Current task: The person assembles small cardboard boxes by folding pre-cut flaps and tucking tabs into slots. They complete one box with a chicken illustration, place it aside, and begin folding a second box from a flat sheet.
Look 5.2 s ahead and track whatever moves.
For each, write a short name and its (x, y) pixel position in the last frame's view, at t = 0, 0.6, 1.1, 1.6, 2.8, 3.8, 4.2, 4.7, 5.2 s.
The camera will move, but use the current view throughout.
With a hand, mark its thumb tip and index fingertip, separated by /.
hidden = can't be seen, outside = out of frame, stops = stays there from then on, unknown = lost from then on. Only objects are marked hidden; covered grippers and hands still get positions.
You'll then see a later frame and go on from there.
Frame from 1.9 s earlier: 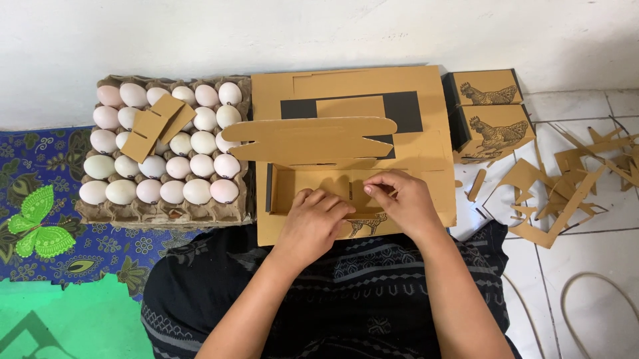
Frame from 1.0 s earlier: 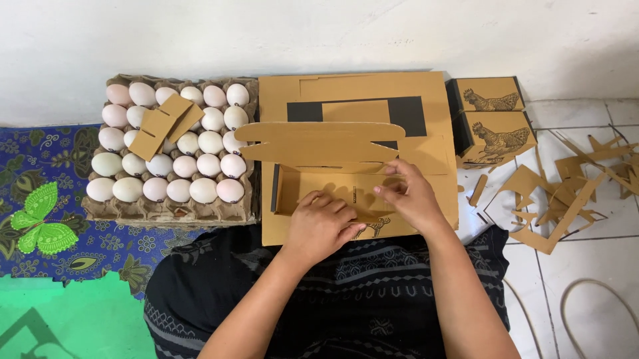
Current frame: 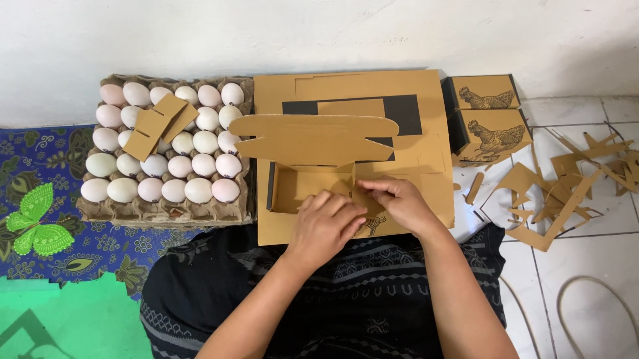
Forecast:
left hand: (365, 220)/(361, 212) (365, 227)/(373, 217) (358, 219)/(370, 214) (349, 216)/(357, 205) (356, 215)/(357, 193) stops
right hand: (375, 195)/(360, 184) (376, 197)/(357, 185) (376, 196)/(359, 184) (376, 196)/(358, 185) (374, 197)/(360, 187) (414, 178)/(410, 169) (411, 176)/(410, 168) (400, 174)/(407, 156) (394, 177)/(392, 167)

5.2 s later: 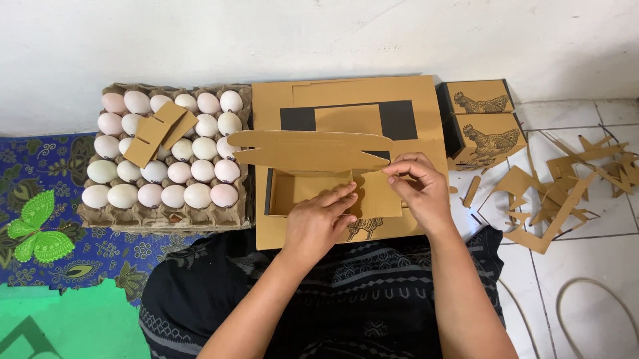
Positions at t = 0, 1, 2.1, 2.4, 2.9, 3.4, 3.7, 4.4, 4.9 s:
left hand: (356, 219)/(354, 199) (356, 219)/(353, 200) (353, 221)/(351, 183) (348, 223)/(350, 184) (350, 223)/(350, 179) (344, 224)/(345, 179) (339, 222)/(340, 177) (339, 222)/(336, 169) (325, 202)/(333, 173)
right hand: (390, 179)/(387, 170) (385, 191)/(381, 162) (363, 190)/(368, 157) (362, 193)/(367, 160) (353, 198)/(358, 161) (347, 198)/(351, 160) (345, 195)/(348, 158) (351, 197)/(348, 168) (338, 208)/(339, 171)

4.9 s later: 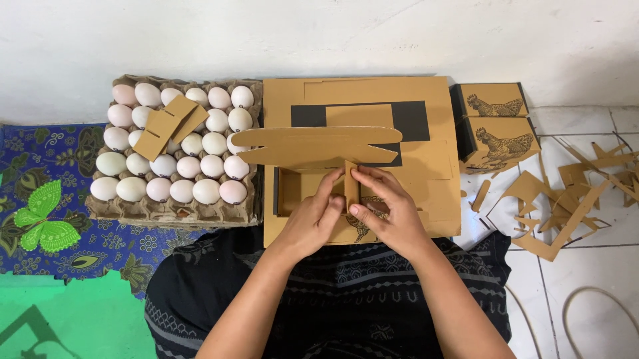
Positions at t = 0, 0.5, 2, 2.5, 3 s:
left hand: (336, 200)/(344, 171) (334, 192)/(337, 175) (333, 199)/(331, 183) (331, 200)/(333, 189) (333, 201)/(337, 190)
right hand: (349, 207)/(351, 169) (346, 230)/(346, 172) (353, 218)/(349, 176) stops

